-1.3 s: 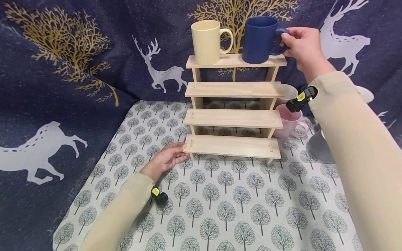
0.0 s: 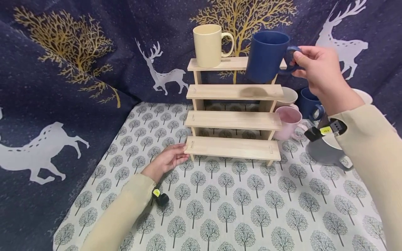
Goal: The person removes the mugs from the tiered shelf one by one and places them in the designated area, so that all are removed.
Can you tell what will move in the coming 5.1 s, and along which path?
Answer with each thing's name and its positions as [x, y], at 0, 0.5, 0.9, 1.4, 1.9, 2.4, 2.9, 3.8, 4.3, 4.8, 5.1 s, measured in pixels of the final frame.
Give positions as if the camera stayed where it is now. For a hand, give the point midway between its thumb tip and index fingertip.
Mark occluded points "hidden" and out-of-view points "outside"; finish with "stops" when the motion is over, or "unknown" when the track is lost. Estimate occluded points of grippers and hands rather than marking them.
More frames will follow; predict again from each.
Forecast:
large navy blue mug: [267, 57] [276, 73] [287, 87] [300, 104] [311, 124] [311, 137] [301, 141] [296, 143] stops
right hand: [292, 52] [303, 68] [316, 85] [332, 104] [345, 127] [342, 143] [327, 151] [315, 156] [313, 157] stops

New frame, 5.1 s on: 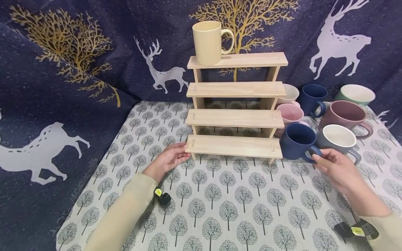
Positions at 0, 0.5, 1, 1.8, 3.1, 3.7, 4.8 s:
pale yellow mug: [207, 43] [207, 43] [207, 43] [207, 43] [208, 43] [210, 43] [219, 46]
right hand: [314, 156] [312, 151] [309, 98] [251, 36] [226, 33] [227, 38] [235, 46]

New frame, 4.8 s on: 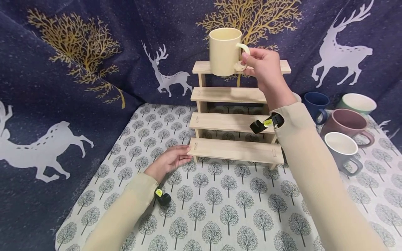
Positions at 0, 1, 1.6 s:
pale yellow mug: [225, 52] [245, 78] hidden
right hand: [240, 53] [269, 83] unknown

